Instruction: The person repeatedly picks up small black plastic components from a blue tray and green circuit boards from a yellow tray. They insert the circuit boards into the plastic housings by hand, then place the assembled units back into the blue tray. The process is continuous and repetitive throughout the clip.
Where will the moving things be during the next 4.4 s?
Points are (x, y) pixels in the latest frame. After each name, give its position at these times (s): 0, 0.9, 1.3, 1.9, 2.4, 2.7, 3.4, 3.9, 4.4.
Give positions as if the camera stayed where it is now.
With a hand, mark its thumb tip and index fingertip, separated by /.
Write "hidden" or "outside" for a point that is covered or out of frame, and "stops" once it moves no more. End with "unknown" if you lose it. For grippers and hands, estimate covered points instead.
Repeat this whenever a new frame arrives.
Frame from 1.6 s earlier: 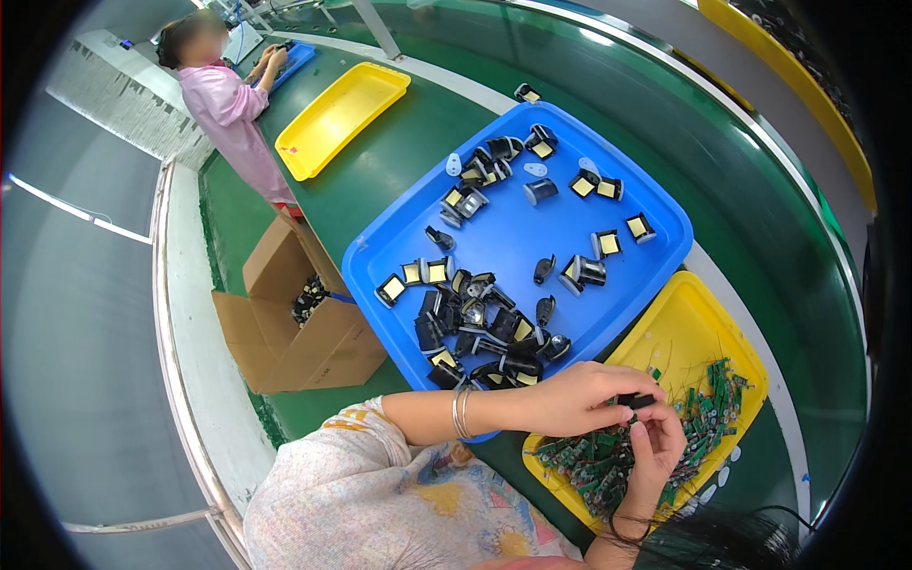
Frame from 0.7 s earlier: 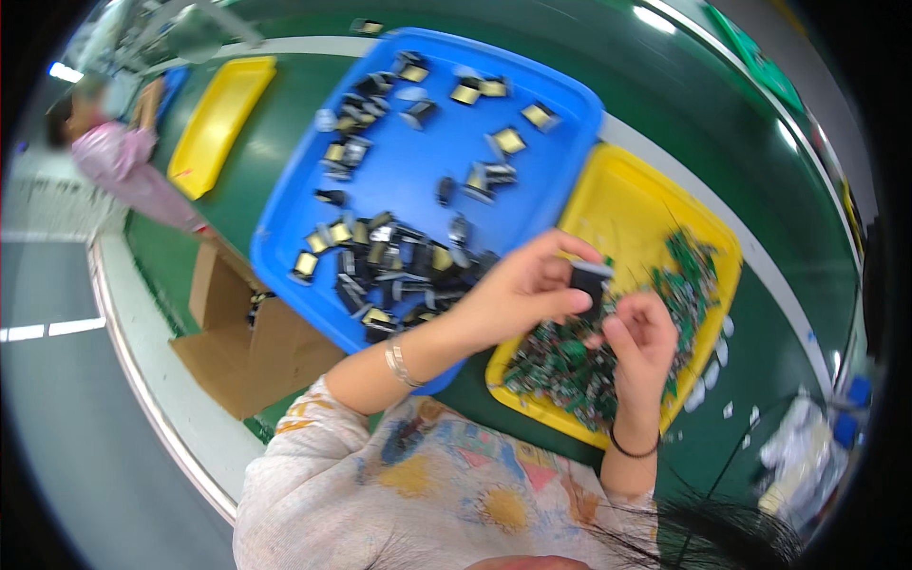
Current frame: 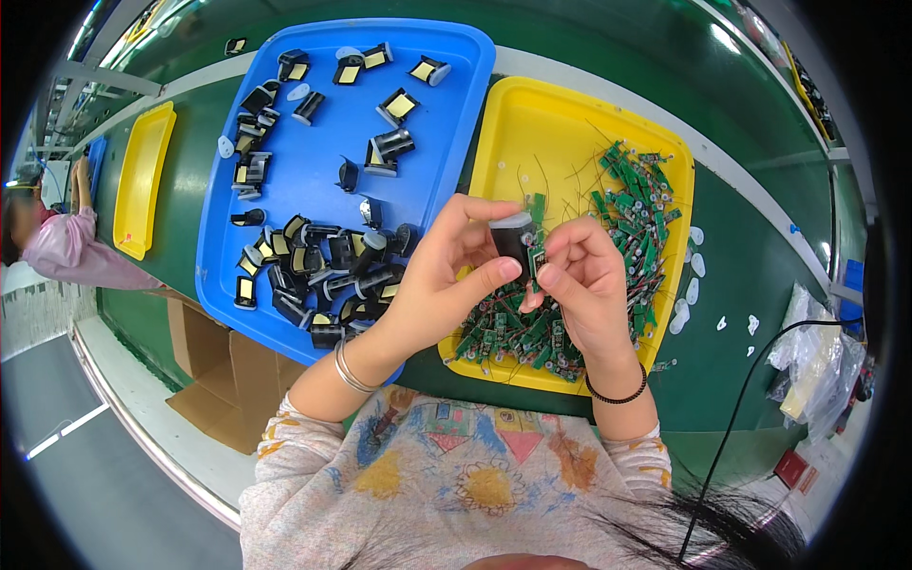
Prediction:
black plastic housing with gray end cap: (514, 245) (513, 242) (400, 189) (572, 44) (534, 40) (534, 40) (534, 40) hidden hidden
small green circuit board: (536, 256) (516, 273) hidden hidden hidden hidden hidden hidden hidden
black plastic housing with gray end cap: (392, 142) (392, 142) (392, 142) (395, 142) (436, 187) (468, 195) (531, 232) (542, 238) (538, 243)
small green circuit board: hidden hidden hidden hidden hidden (543, 207) (539, 265) (536, 264) (532, 265)
left hand: (517, 264)/(513, 207) (510, 283)/(509, 227) (508, 264)/(504, 210) (408, 160)/(375, 133) (432, 182)/(427, 193) (451, 197)/(457, 200) (523, 269)/(522, 232) (536, 280)/(534, 245) (530, 275)/(528, 249)
right hand: (539, 269)/(549, 251) (513, 289)/(525, 285) (511, 261)/(517, 244) (585, 54)/(582, 42) (521, 224)/(548, 203) (533, 223)/(553, 204) (538, 272)/(549, 234) (549, 257)/(576, 224) (548, 256)/(569, 222)

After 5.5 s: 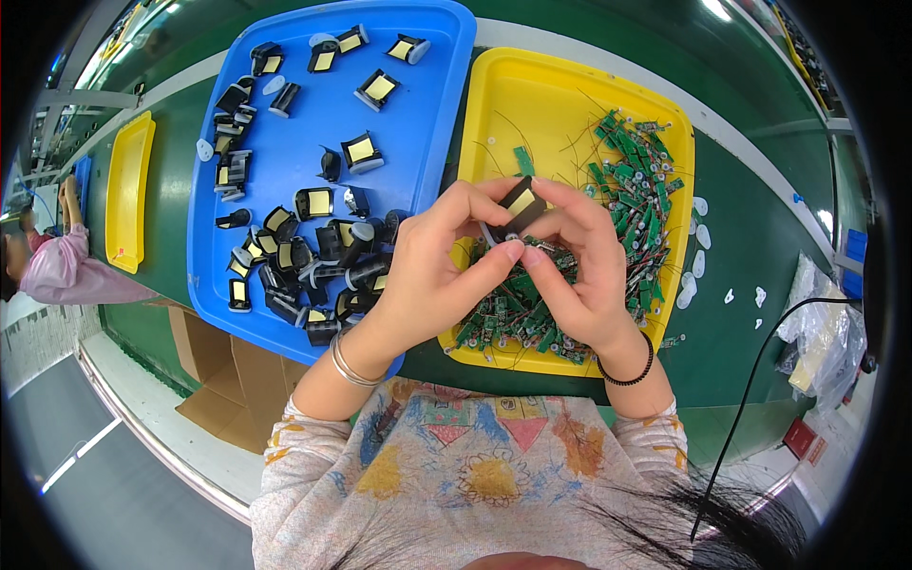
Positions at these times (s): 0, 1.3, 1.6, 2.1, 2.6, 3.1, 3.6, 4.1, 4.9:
black plastic housing with gray end cap: (516, 211) (505, 231) (516, 228) (522, 229) (520, 217) (509, 222) (523, 80) (559, 8) (493, 14)
small green circuit board: (514, 238) (536, 250) (544, 237) (548, 239) (539, 237) (524, 241) hidden hidden hidden
black plastic housing with gray end cap: (362, 151) (362, 151) (362, 151) (362, 151) (362, 151) (362, 151) (362, 151) (362, 151) (412, 155)
left hand: (513, 247)/(499, 219) (518, 257)/(509, 198) (523, 252)/(506, 193) (522, 244)/(518, 187) (515, 241)/(511, 176) (511, 244)/(524, 184) (466, 248)/(412, 221) (314, 180)/(285, 180) (379, 151)/(355, 146)
right hand: (528, 249)/(539, 180) (547, 262)/(550, 242) (559, 234)/(564, 230) (563, 226)/(561, 228) (545, 230)/(548, 224) (522, 255)/(530, 252) (578, 132)/(588, 127) (583, 20)/(583, 14) (541, 192)/(547, 183)

